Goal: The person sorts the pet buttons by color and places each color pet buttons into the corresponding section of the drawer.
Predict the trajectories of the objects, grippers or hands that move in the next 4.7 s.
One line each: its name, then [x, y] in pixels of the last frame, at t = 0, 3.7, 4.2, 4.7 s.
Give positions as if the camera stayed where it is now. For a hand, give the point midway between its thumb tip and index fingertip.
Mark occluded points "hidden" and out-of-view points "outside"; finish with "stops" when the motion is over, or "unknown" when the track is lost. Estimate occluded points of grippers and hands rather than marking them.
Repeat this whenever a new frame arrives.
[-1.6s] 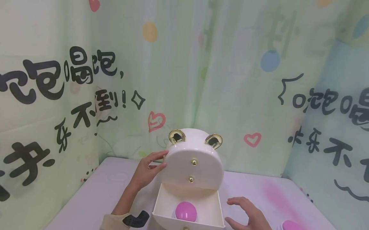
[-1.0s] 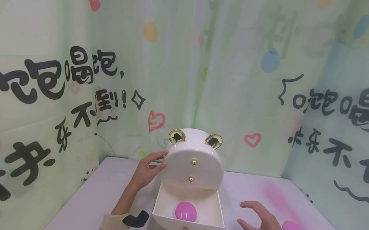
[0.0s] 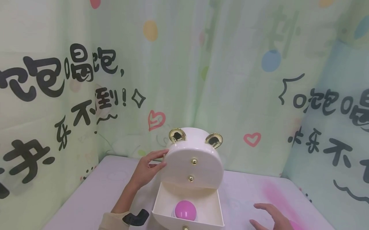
pink pet button with white base: [295, 226] hidden [286, 224] hidden

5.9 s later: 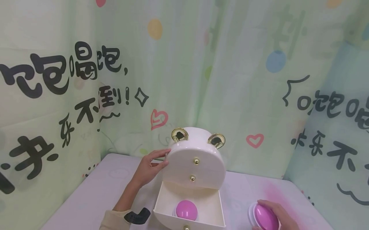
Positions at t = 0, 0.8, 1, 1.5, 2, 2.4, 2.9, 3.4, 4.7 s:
pink pet button with white base: [264, 217] [251, 207] [246, 206] [235, 207] [223, 207] [217, 205] [209, 203] [199, 208] [188, 191]
right hand: [257, 212] [246, 201] [242, 200] [232, 203] [221, 204] [216, 201] [209, 200] [208, 201] [203, 205]

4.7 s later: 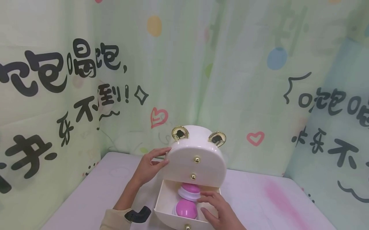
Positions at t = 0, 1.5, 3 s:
white drawer with gold knob: [190, 208] hidden [191, 193]

